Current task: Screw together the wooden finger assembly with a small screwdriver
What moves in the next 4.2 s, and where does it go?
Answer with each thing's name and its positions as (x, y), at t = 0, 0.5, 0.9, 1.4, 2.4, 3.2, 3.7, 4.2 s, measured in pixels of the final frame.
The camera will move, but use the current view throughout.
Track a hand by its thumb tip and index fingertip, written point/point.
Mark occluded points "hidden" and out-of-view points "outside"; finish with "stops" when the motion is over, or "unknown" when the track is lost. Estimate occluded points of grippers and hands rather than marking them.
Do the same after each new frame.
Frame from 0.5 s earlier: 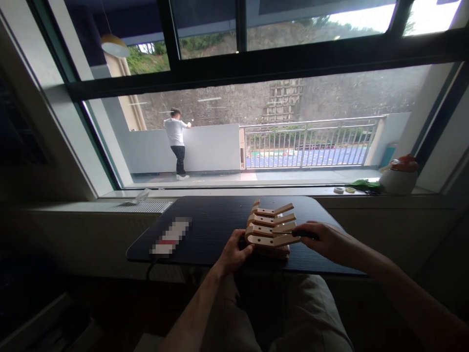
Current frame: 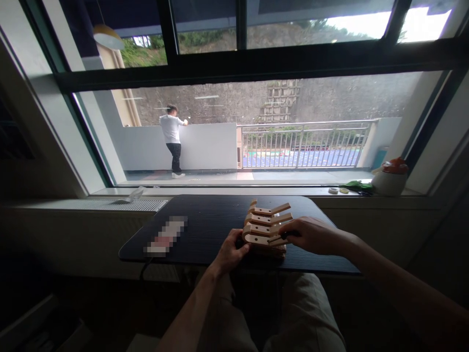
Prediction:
wooden finger assembly: (265, 230) (265, 231) (264, 231) (264, 232) (271, 227) (265, 210) (256, 208) (256, 210)
small black screwdriver: (284, 234) (268, 229) (269, 228) (270, 229) hidden hidden hidden hidden
left hand: (249, 244)/(248, 236) (249, 244)/(249, 236) (249, 245)/(248, 235) (248, 245)/(248, 236) (260, 246)/(264, 225) (256, 224)/(254, 219) (252, 223)/(249, 218) (251, 226)/(248, 218)
right hand: (288, 237)/(279, 239) (273, 232)/(266, 232) (272, 228)/(268, 227) (266, 228)/(266, 225) (286, 231)/(283, 234) unknown

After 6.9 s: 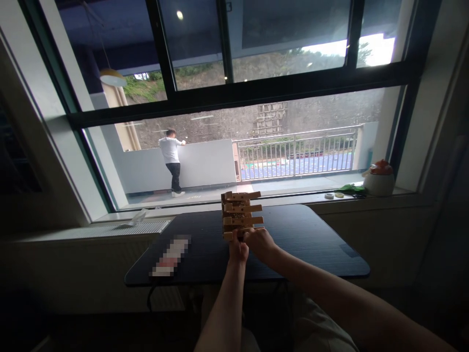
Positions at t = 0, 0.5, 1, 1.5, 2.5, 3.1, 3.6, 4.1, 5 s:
right hand: (250, 240)/(248, 241) (248, 236)/(248, 237) (246, 241)/(243, 239) (250, 238)/(246, 229) (248, 237)/(241, 236) (250, 235)/(246, 232) (251, 237)/(250, 235) (248, 238)/(247, 240) (249, 235)/(247, 231)

